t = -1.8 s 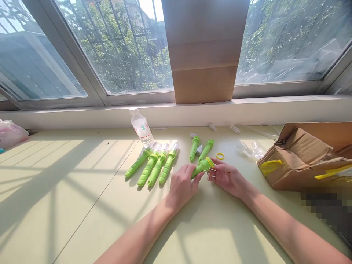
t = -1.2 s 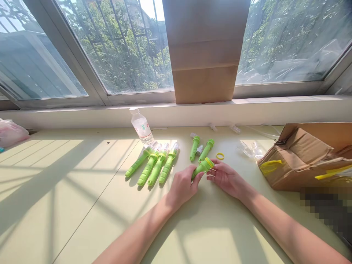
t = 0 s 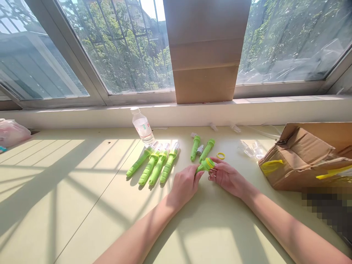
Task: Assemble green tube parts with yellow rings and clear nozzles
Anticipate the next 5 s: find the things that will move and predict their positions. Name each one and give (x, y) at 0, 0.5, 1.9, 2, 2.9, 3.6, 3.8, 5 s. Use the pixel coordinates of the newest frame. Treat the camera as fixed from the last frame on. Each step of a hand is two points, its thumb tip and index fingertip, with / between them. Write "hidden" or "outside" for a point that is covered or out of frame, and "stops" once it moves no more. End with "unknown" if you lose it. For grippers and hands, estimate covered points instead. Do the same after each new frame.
left hand: (200, 172)/(201, 171) (202, 176)/(200, 171) (203, 176)/(199, 172) (202, 175)/(199, 172) (199, 172)/(202, 170) (201, 174)/(199, 171) (201, 174)/(199, 170) (200, 172)/(200, 165)

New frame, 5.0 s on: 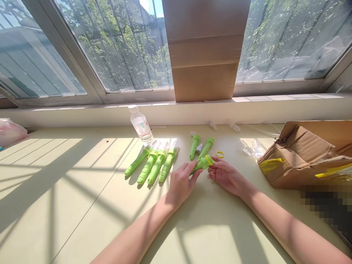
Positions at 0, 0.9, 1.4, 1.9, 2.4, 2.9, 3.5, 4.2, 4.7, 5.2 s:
left hand: (199, 170)/(199, 163) (198, 171)/(197, 166) (199, 172)/(198, 166) (199, 172)/(198, 168) (200, 173)/(200, 169) (199, 173)/(197, 170) (201, 173)/(200, 171) stops

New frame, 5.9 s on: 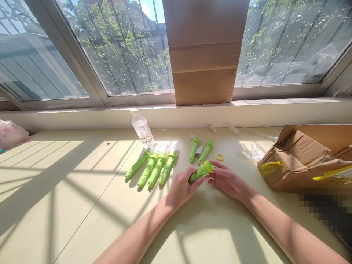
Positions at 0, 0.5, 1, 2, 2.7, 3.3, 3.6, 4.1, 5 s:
left hand: (202, 178)/(199, 176) (202, 179)/(202, 175) (201, 175)/(205, 174) (200, 176)/(201, 173) (200, 177)/(202, 178) (202, 178)/(199, 174) (204, 179)/(202, 173) (203, 178)/(205, 177) (201, 172)/(199, 187)

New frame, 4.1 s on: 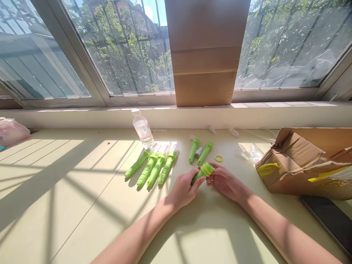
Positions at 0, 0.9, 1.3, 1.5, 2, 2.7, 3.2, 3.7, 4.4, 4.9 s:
left hand: (202, 178)/(203, 178) (199, 172)/(198, 187) (197, 171)/(198, 184) (199, 173)/(199, 183) (206, 178)/(200, 181) (203, 174)/(202, 183) (205, 177)/(199, 181) (203, 179)/(200, 175) (202, 178)/(201, 178) (200, 176)/(202, 174)

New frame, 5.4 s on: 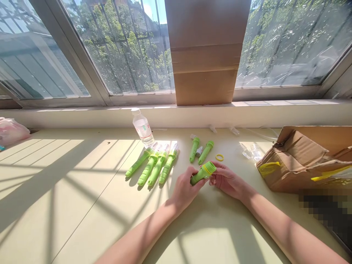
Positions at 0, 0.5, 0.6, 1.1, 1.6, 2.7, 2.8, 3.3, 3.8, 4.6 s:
green plastic tube: (203, 172) (202, 170) (202, 171) (203, 170) (202, 172) (203, 174) (205, 175) (208, 185) (206, 177) (213, 162)
yellow plastic ring: (207, 169) (206, 167) (206, 168) (206, 168) (206, 168) (207, 170) (209, 171) (203, 170) (200, 162) (210, 156)
left hand: (204, 179)/(198, 179) (203, 176)/(201, 178) (203, 176)/(201, 178) (202, 175)/(204, 177) (204, 178)/(200, 178) (209, 180)/(198, 183) (210, 181)/(200, 184) (205, 175)/(205, 190) (200, 171)/(203, 171) (199, 170)/(199, 162)
right hand: (211, 170)/(207, 165) (210, 169)/(206, 164) (210, 169)/(206, 165) (210, 169)/(208, 167) (210, 169)/(206, 168) (210, 169)/(207, 168) (210, 169)/(207, 167) (208, 168)/(203, 166) (204, 180)/(197, 163) (209, 166)/(210, 155)

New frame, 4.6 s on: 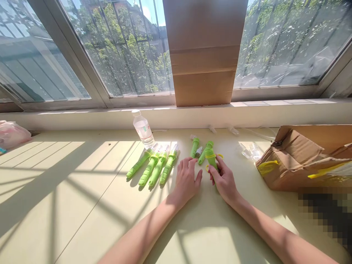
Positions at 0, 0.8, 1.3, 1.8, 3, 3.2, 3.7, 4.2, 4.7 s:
green plastic tube: (212, 162) (213, 162) (214, 161) (214, 161) (207, 167) (205, 168) (204, 169) (204, 168) (213, 165)
yellow plastic ring: (210, 155) (211, 158) (212, 156) (212, 156) (202, 162) (201, 163) (199, 165) (200, 164) (211, 161)
clear plastic nozzle: (199, 151) hidden hidden hidden (188, 156) (187, 157) (189, 156) (192, 156) (205, 150)
left hand: (199, 170)/(199, 162) (203, 162)/(202, 155) (202, 163)/(198, 163) (198, 158)/(199, 158) (184, 152)/(187, 149) (181, 150)/(183, 149) (181, 148)/(184, 149) (186, 150)/(191, 151) (193, 151)/(184, 165)
right hand: (209, 166)/(210, 155) (210, 168)/(211, 155) (211, 166)/(212, 154) (211, 165)/(213, 154) (208, 172)/(205, 158) (208, 173)/(202, 160) (206, 175)/(201, 162) (207, 174)/(203, 162) (209, 170)/(216, 176)

